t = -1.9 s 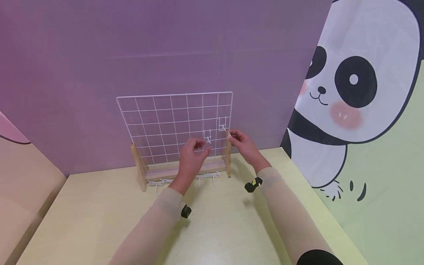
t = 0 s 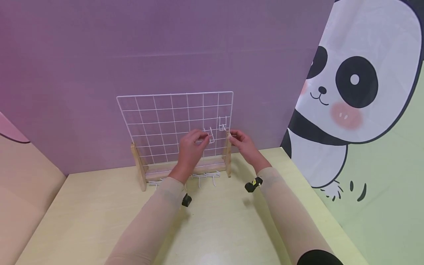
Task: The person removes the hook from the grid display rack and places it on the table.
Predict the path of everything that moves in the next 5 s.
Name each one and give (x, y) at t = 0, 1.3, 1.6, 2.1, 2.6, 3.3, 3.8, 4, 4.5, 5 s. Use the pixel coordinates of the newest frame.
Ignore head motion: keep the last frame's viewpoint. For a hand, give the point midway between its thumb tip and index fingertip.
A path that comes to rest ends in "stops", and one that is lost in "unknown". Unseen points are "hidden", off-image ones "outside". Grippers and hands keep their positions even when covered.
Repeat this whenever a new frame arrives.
small white wire hook: (209, 135) (201, 141) (196, 144) (185, 154) (174, 160) (165, 177) (164, 181) (164, 183) (164, 185) (165, 188)
left hand: (204, 136) (194, 140) (189, 144) (178, 155) (167, 163) (159, 175) (157, 181) (156, 182) (156, 186) (156, 188)

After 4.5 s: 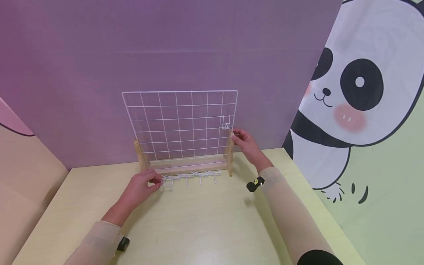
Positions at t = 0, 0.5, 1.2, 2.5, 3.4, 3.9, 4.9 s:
left hand: (158, 183) (158, 185) (159, 188) (161, 192) (162, 185) (175, 169) (207, 135)

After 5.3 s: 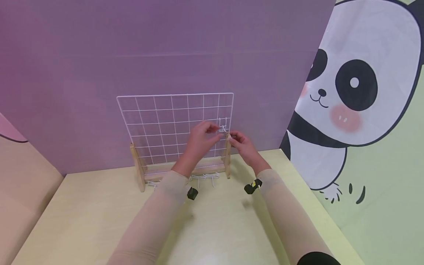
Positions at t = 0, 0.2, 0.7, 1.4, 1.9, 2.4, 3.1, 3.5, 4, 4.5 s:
small white wire hook: (223, 125) (223, 125) (223, 126) (223, 125) (224, 125) (224, 124) (223, 121) (222, 124) (217, 129) (211, 134)
left hand: (215, 132) (218, 132) (220, 131) (220, 130) (219, 127) (219, 124) (219, 121) (217, 125) (212, 130) (205, 137)

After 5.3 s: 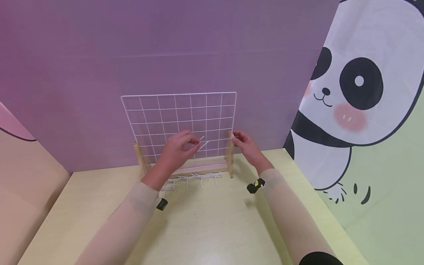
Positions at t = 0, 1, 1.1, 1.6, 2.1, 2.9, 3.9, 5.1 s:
small white wire hook: (202, 143) (190, 155) (189, 156) (190, 166) (191, 172) (195, 178) (196, 183) (196, 184)
left hand: (195, 145) (181, 157) (181, 158) (182, 166) (183, 171) (187, 177) (187, 181) (189, 188)

